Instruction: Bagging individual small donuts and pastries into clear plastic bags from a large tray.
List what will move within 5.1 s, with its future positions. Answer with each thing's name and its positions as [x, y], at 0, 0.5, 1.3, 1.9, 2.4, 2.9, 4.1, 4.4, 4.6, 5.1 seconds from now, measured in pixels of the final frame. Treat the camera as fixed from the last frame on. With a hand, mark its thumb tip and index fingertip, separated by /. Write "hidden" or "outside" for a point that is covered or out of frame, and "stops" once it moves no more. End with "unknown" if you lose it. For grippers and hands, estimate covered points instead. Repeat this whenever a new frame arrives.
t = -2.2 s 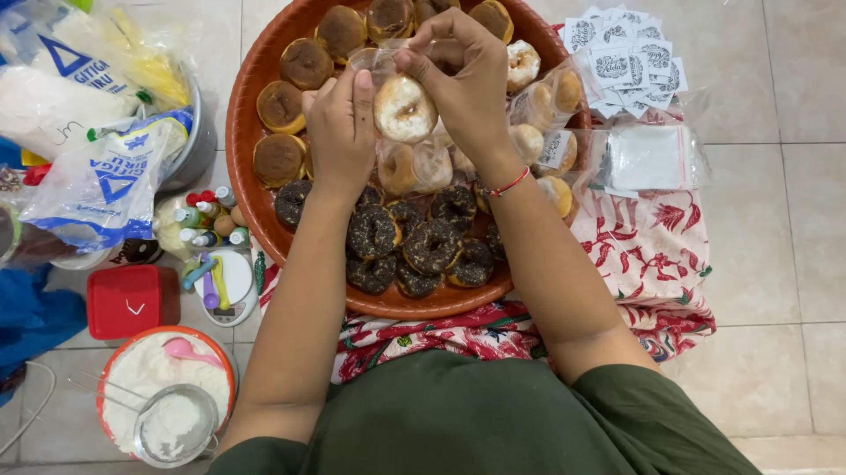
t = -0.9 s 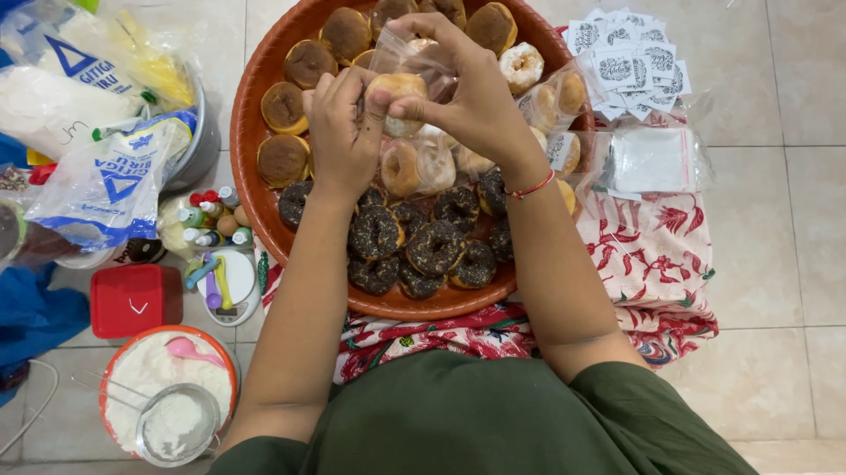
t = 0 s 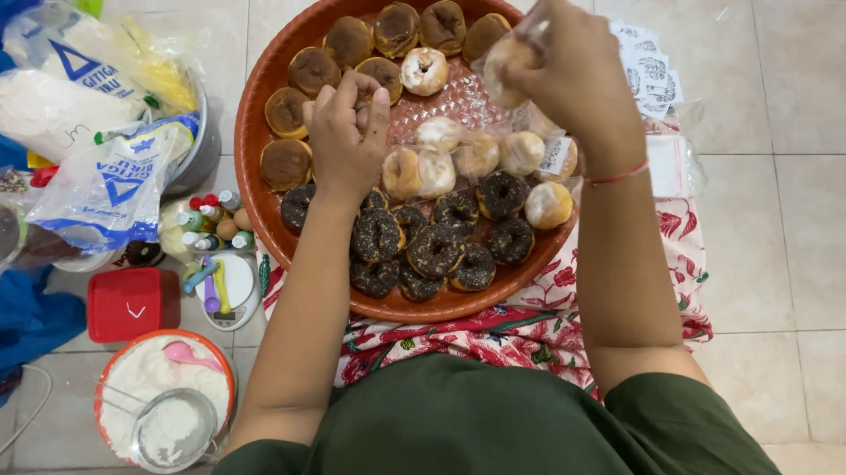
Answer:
powdered donut in clear bag: [509, 70] [463, 115] [458, 99] stops
small clear plastic bag: hidden hidden hidden [647, 161] [499, 122] [420, 127] [412, 117] [412, 116] [412, 119] [408, 130]
left hand: [382, 89]/[380, 94] [384, 92]/[384, 100] [391, 96]/[389, 102] [392, 95]/[388, 103] [445, 141]/[409, 108] [419, 124]/[415, 117] [392, 87]/[388, 90] [399, 96]/[390, 104] [399, 93]/[383, 118] [389, 86]/[379, 129]
right hand: [510, 73]/[524, 33] [472, 128]/[467, 96] [645, 114]/[653, 82] [664, 190]/[666, 176] [528, 55]/[507, 77] [413, 92]/[410, 85] [415, 82]/[414, 45] [405, 84]/[416, 75] [409, 83]/[411, 72] [407, 83]/[409, 74]

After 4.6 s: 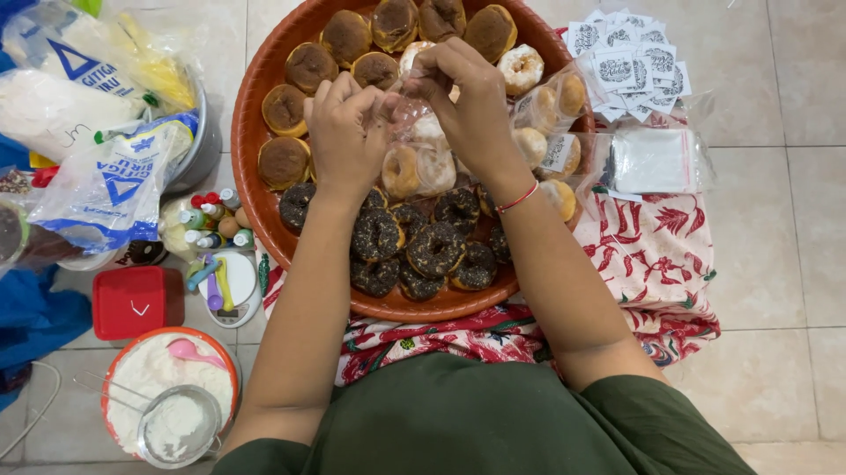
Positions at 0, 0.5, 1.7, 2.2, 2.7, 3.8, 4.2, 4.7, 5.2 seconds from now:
small clear plastic bag: [414, 119] [411, 130] [417, 119] [425, 103] [422, 104] [413, 104] [407, 97] [397, 83] [399, 78]
left hand: [402, 93]/[385, 118] [392, 86]/[381, 129] [405, 96]/[394, 96] [401, 93]/[401, 81] [402, 98]/[407, 73] [408, 97]/[405, 82] [395, 87]/[384, 90] [375, 86]/[373, 86] [372, 81]/[377, 81]
right hand: [412, 83]/[414, 72] [410, 83]/[412, 74] [402, 95]/[408, 81] [400, 112]/[398, 107] [402, 150]/[384, 99] [421, 124]/[402, 107] [405, 126]/[403, 109] [457, 64]/[469, 38] [429, 91]/[458, 56]

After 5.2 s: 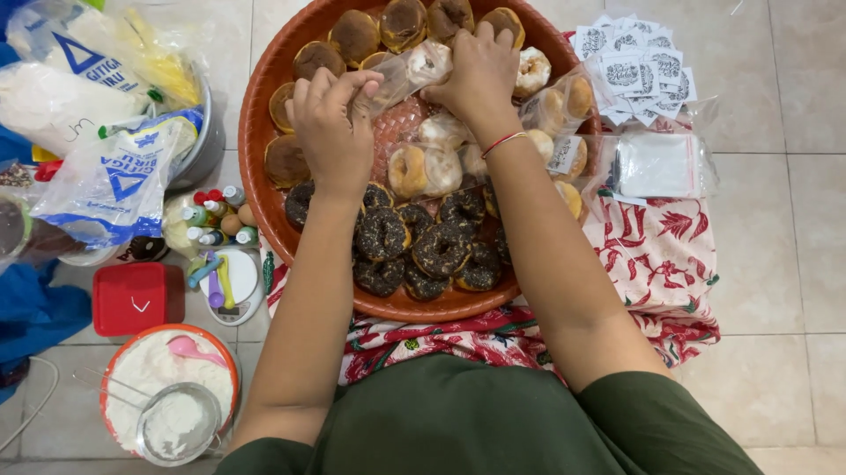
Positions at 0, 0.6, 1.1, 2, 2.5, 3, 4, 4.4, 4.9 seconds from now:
white powdered ring donut: [428, 63] [428, 61] [430, 65] [464, 60] [454, 87] [443, 104] [452, 96] [444, 104] [439, 103]
left hand: [374, 80]/[378, 80] [376, 80]/[378, 77] [378, 81]/[379, 81] [355, 88]/[363, 80] [353, 100]/[364, 81] [358, 88]/[364, 76] [366, 100]/[386, 91] [383, 99]/[392, 93] [397, 100]/[398, 97]
right hand: [430, 90]/[460, 55] [426, 86]/[458, 48] [429, 90]/[455, 54] [456, 96]/[484, 49] [455, 122]/[470, 66] [452, 136]/[461, 81] [455, 129]/[470, 71] [456, 138]/[460, 77] [448, 137]/[450, 74]

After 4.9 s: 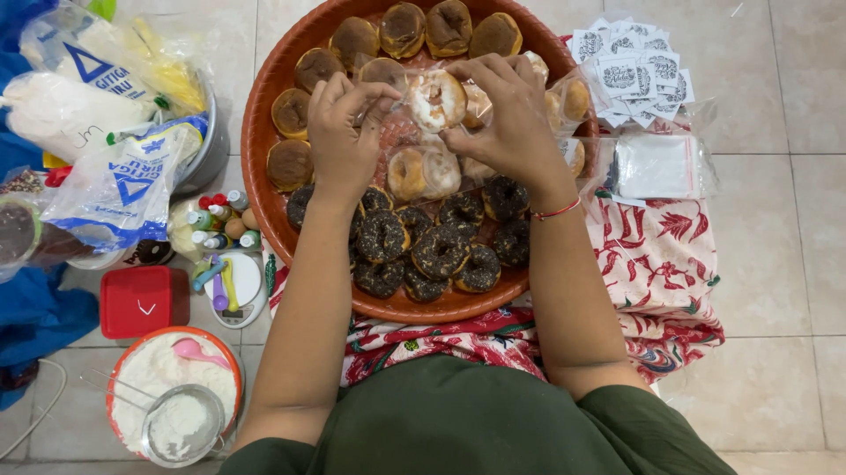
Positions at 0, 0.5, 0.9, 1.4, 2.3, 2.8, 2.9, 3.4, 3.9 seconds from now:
small clear plastic bag: [395, 87] [395, 85] [396, 85] [402, 53] [393, 58] [379, 61] [376, 60] [372, 56] [370, 56]
white powdered ring donut: [436, 100] [433, 104] [431, 105] [445, 80] [434, 87] [426, 81] [422, 80] [417, 81] [413, 82]
left hand: [395, 98]/[397, 95] [396, 98]/[397, 99] [399, 96]/[396, 101] [376, 83]/[361, 98] [421, 137]/[422, 114] [417, 130]/[401, 136] [418, 129]/[397, 140] [411, 126]/[402, 131] [418, 134]/[405, 121]
right hand: [447, 135]/[449, 72] [449, 140]/[443, 72] [450, 141]/[443, 77] [450, 124]/[464, 60] [443, 129]/[456, 70] [425, 119]/[445, 62] [421, 117]/[444, 61] [419, 117]/[440, 60] [413, 118]/[437, 67]

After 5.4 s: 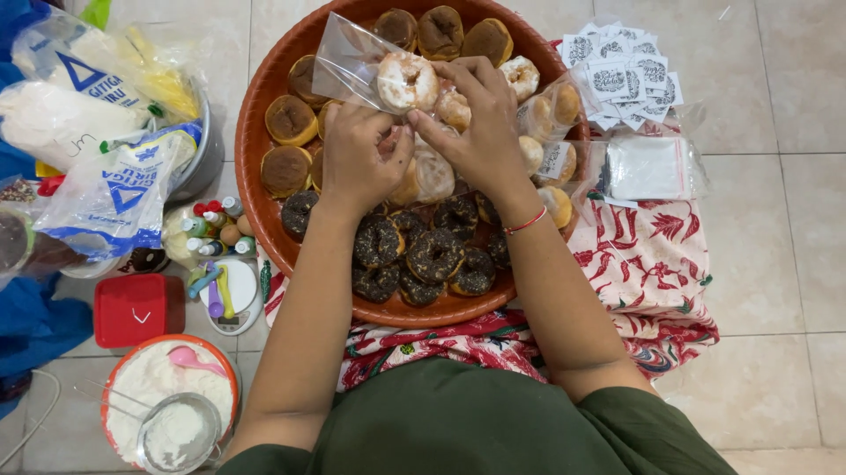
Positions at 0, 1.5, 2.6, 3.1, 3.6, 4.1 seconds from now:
small clear plastic bag: [364, 65] [378, 87] [388, 98] [399, 105] [401, 108] [425, 76]
white powdered ring donut: [406, 82] [410, 91] [401, 98] [398, 103] [401, 107] [428, 69]
left hand: [408, 132]/[405, 130] [425, 147]/[429, 135] [429, 156]/[433, 151] [437, 164]/[443, 158] [437, 171]/[441, 168] [397, 137]/[404, 129]
right hand: [414, 118]/[430, 70] [441, 108]/[442, 63] [436, 112]/[416, 74] [425, 129]/[410, 75] [426, 139]/[412, 68] [440, 105]/[454, 69]

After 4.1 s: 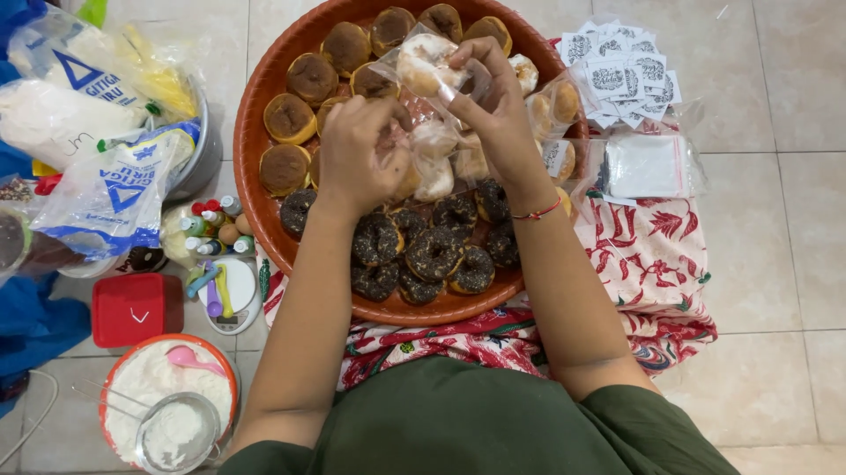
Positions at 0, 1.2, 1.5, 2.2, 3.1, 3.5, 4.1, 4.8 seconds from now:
small clear plastic bag: [426, 73] [416, 103] [411, 101] [413, 109] [416, 116] [416, 116] [403, 104] [301, 65]
white powdered ring donut: [430, 66] [399, 97] [395, 102] [404, 120] [410, 130] [412, 131] [399, 116] [313, 78]
left hand: [398, 135]/[404, 127] [375, 109]/[395, 64] [400, 119]/[390, 78] [423, 117]/[400, 133] [425, 126]/[407, 133] [428, 129]/[409, 135] [404, 108]/[395, 106] [278, 79]/[322, 52]
right hand: [442, 102]/[456, 66] [437, 94]/[450, 70] [490, 84]/[461, 35] [412, 99]/[433, 42] [423, 106]/[462, 39] [427, 97]/[470, 35] [439, 85]/[482, 38] [431, 109]/[458, 67]

